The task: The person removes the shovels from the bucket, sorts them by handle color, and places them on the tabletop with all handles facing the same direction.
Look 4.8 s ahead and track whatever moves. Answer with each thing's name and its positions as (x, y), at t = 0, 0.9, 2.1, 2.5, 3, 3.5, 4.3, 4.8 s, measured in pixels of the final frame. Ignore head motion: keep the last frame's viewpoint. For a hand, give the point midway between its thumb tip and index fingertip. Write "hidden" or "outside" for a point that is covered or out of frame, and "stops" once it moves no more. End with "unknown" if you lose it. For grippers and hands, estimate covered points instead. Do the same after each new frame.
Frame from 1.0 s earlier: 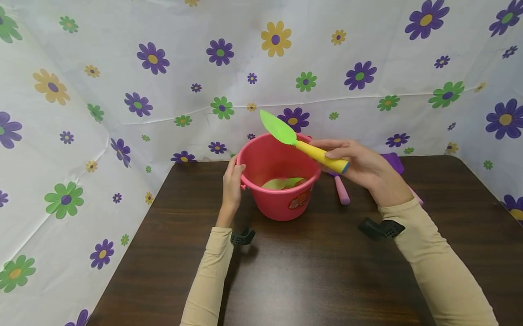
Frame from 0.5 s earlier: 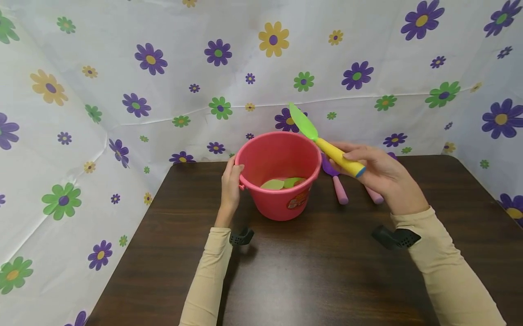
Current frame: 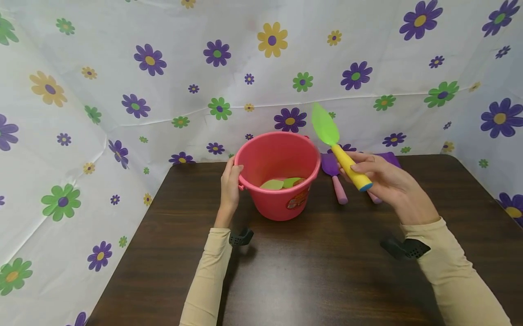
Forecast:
green trowel with yellow handle: hidden (350, 168) (365, 202) (365, 209) (367, 215) (370, 221) (369, 230) (367, 233)

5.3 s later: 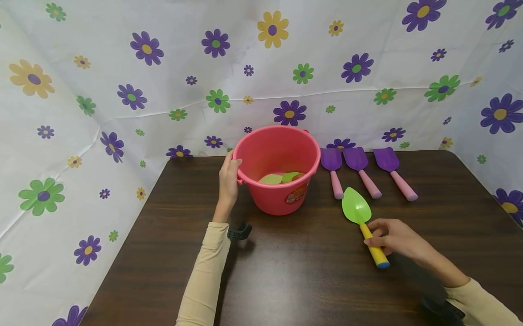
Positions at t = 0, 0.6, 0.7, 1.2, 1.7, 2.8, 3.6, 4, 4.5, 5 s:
green trowel with yellow handle: (364, 228) (365, 229) (354, 234) stops
right hand: (369, 236) (370, 231) (371, 228) (373, 205) (370, 183) (334, 155) (291, 141) (274, 146) (262, 153) (258, 163)

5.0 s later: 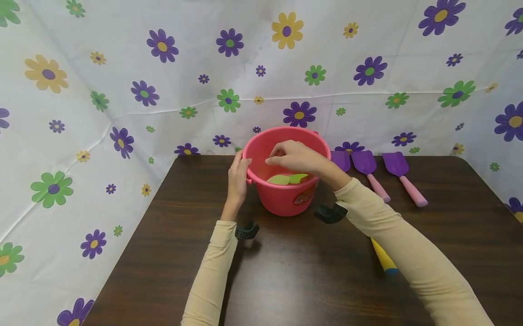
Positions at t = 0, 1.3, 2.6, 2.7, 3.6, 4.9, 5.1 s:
right hand: (269, 163) (283, 180) (293, 177) (293, 176) (295, 174) (303, 169) (303, 167)

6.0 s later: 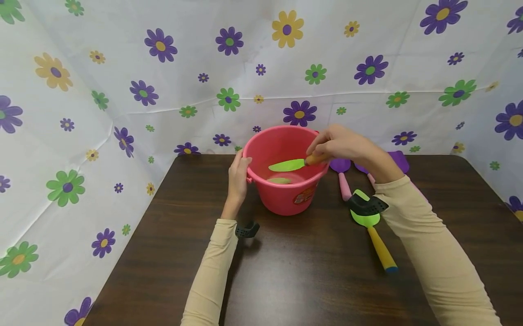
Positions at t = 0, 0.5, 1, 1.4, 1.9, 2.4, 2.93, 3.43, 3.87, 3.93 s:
green trowel with wooden handle: (305, 162) (317, 155) (331, 152) (346, 137) (364, 133) (379, 136) (387, 147) (392, 154) (398, 163) (398, 165)
right hand: (310, 154) (326, 145) (342, 142) (363, 131) (374, 132) (389, 134) (399, 147) (405, 151) (410, 163) (410, 165)

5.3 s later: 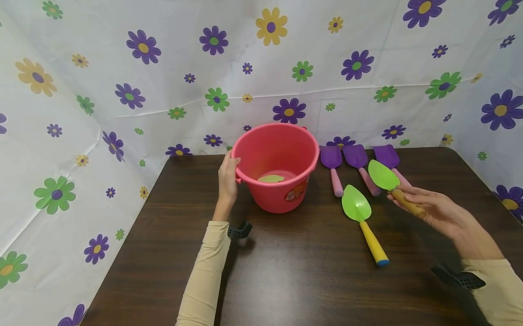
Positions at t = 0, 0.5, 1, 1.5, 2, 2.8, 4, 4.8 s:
green trowel with wooden handle: (395, 192) (401, 200) (405, 208) hidden hidden (400, 214) (378, 206) (378, 206)
right hand: (407, 191) (413, 200) (416, 206) unknown

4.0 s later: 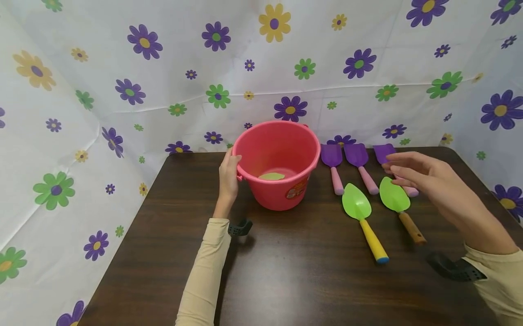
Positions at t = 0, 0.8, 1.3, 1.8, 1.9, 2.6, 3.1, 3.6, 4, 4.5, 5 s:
right hand: (392, 165) (344, 135) (323, 130) (304, 135) (301, 136) (281, 147) (273, 153) (269, 162) (268, 165) (266, 170) (265, 172)

